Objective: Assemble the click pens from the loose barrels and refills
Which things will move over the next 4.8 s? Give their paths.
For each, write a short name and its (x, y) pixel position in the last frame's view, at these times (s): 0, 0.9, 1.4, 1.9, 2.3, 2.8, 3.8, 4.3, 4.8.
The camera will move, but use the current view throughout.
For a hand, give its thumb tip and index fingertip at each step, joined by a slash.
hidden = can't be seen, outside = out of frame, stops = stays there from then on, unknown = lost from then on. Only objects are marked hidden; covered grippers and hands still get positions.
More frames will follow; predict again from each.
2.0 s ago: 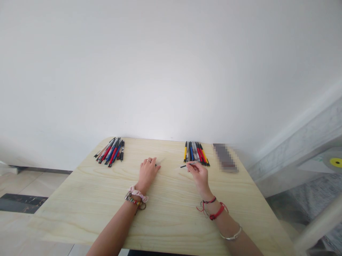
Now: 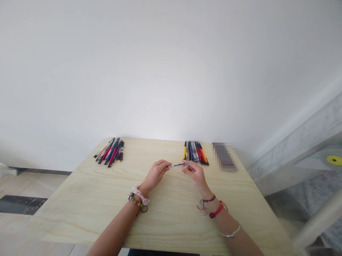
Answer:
translucent white click pen (barrel): (170, 167) (163, 163) (163, 163) (165, 166) (166, 168) (167, 167) (170, 166) (172, 168) (173, 166)
thin dark ink refill: (177, 165) (172, 159) (173, 160) (174, 164) (174, 168) (173, 167) hidden hidden hidden
translucent white pen tip section: hidden (191, 157) (190, 158) (186, 164) (182, 167) stops
left hand: (169, 167)/(172, 165) (162, 163)/(164, 161) (162, 163)/(165, 161) (165, 166)/(167, 164) stops
right hand: (182, 167)/(181, 162) (194, 158)/(194, 155) (193, 159)/(193, 155) (186, 165)/(185, 161) (184, 165)/(186, 171) (185, 165)/(186, 169) (185, 166)/(183, 163) (186, 164)/(186, 169) (187, 162)/(188, 170)

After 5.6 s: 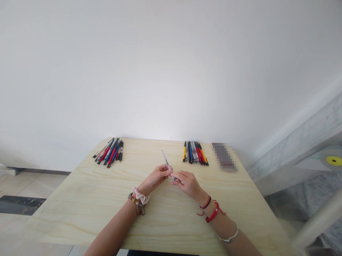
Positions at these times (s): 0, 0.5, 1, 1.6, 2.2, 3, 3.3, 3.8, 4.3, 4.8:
translucent white click pen (barrel): (168, 166) (170, 167) (169, 171) (169, 172) (169, 170) (169, 170) (173, 165) (187, 146) (187, 146) (187, 152)
black and white patterned click pen (barrel): (121, 151) (121, 151) (121, 151) (121, 151) (121, 151) (121, 151) (121, 151) (121, 151) (121, 151) (133, 148)
left hand: (173, 172)/(173, 171) (173, 171)/(173, 174) (170, 166)/(170, 168) (169, 165)/(170, 168) (169, 164)/(169, 168) (170, 165)/(170, 166) (166, 162)/(167, 162) (124, 156)/(120, 152) (124, 157)/(120, 157) (130, 154)/(131, 156)
right hand: (171, 183)/(170, 176) (170, 186)/(171, 180) (168, 190)/(172, 186) (168, 194)/(167, 179) (169, 189)/(167, 177) (173, 177)/(172, 171) (178, 170)/(176, 170) (188, 153)/(187, 153) (188, 153)/(188, 153) (184, 166)/(181, 168)

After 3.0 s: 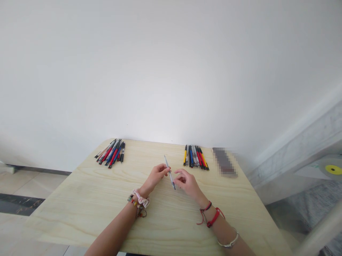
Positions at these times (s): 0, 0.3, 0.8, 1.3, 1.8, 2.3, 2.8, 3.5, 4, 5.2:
translucent white click pen (barrel): (170, 173) (173, 168) (188, 150) (188, 150) (187, 155) stops
black and white patterned click pen (barrel): (123, 153) (123, 153) (123, 153) (122, 152) (134, 149) (174, 169) (173, 173) (172, 175) (173, 170) (181, 172)
black pen grip section: hidden hidden hidden hidden (138, 142) (183, 166) (181, 173) (181, 176) (181, 170) (190, 169)
blue click pen: hidden (117, 152) (117, 152) (117, 152) (123, 151) stops
left hand: (171, 168)/(171, 169) (166, 165)/(167, 165) (125, 157)/(121, 154) (125, 158)/(121, 159) (131, 155)/(132, 158) (163, 172)/(164, 176) (162, 175)/(164, 173) (162, 178)/(164, 172) (164, 171)/(165, 170) (173, 175)/(174, 174)
right hand: (173, 180)/(173, 174) (179, 173)/(177, 174) (189, 156)/(188, 157) (188, 157)/(189, 157) (184, 169)/(182, 172) (188, 166)/(187, 173) (184, 171)/(184, 173) (186, 179)/(185, 175) (186, 168)/(186, 174) (195, 162)/(198, 173)

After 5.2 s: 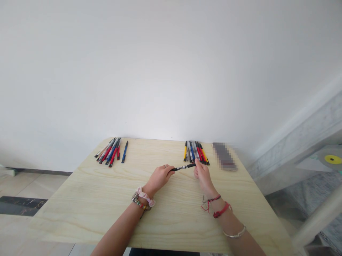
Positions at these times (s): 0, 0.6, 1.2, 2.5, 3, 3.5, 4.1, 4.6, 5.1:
black and white patterned click pen (barrel): (182, 168) (188, 170) (177, 170) (161, 164) stops
thin black ink refill: hidden hidden hidden (183, 160) (175, 165) (165, 158) (165, 163) (165, 162) (165, 160)
black pen grip section: (191, 165) (195, 166) (186, 167) (194, 161) (187, 165) (187, 165) (186, 167) (187, 166) (183, 166)
left hand: (174, 171)/(176, 170) (178, 174)/(178, 181) (168, 172)/(168, 178) (156, 164)/(158, 162) (166, 165)/(168, 165) (157, 160)/(160, 160) stops
right hand: (196, 158)/(200, 169) (199, 158)/(203, 169) (189, 166)/(189, 166) (196, 160)/(198, 160) (189, 163)/(190, 164) (189, 165)/(191, 165) (188, 166)/(186, 160) (187, 166)/(185, 164) (184, 166)/(186, 157)

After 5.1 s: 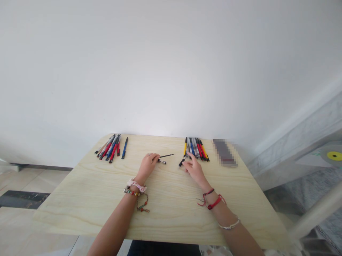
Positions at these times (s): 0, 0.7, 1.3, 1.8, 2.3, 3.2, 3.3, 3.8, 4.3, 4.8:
black and white patterned click pen (barrel): (161, 162) (162, 162) (162, 161) (166, 159) (168, 161) (168, 159) (167, 158) (159, 151) (156, 149) (161, 154)
thin black ink refill: (165, 156) (171, 161) (183, 169) (188, 158) (185, 160) (174, 157) (174, 155) (164, 144) (160, 143) (168, 151)
black pen grip section: (182, 162) (178, 165) (166, 137) (166, 137) (166, 137) (166, 137) (166, 137) (166, 137) (163, 138) (184, 147)
left hand: (159, 156)/(161, 157) (166, 161)/(168, 161) (162, 161)/(163, 157) (165, 159)/(168, 160) (165, 161)/(169, 161) (166, 160)/(169, 160) (164, 159)/(168, 159) (157, 153)/(160, 152) (154, 151)/(157, 151) (157, 155)/(160, 155)
right hand: (184, 162)/(186, 153) (181, 167)/(179, 157) (185, 161)/(186, 160) (194, 157)/(195, 156) (193, 159)/(192, 158) (177, 155)/(178, 155) (176, 158)/(176, 151) (170, 139)/(167, 136) (168, 140)/(166, 139) (188, 148)/(188, 145)

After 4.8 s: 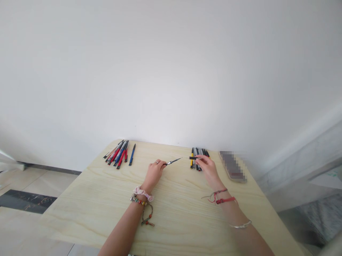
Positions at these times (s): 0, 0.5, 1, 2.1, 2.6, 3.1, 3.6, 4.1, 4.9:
black and white patterned click pen (barrel): (168, 164) (173, 168) (173, 168) (175, 169) (173, 168) (177, 172) (179, 178) (171, 174) (173, 176)
thin black ink refill: (175, 161) (181, 167) (181, 167) (182, 168) (181, 168) (184, 172) (184, 177) (179, 173) (181, 175)
black pen grip section: (193, 158) (193, 167) (201, 167) (196, 169) (201, 167) (193, 171) (192, 175) (200, 170) (193, 173)
left hand: (164, 165)/(167, 164) (170, 168)/(172, 168) (169, 169)/(172, 168) (171, 170)/(173, 169) (170, 169)/(172, 169) (174, 172)/(177, 172) (180, 178)/(183, 177) (174, 174)/(177, 174) (176, 176)/(180, 175)
right hand: (197, 159)/(196, 156) (196, 168)/(196, 165) (203, 168)/(203, 165) (199, 170)/(198, 167) (203, 168)/(203, 165) (195, 172)/(195, 169) (194, 173)/(193, 171) (202, 169)/(202, 167) (195, 173)/(194, 170)

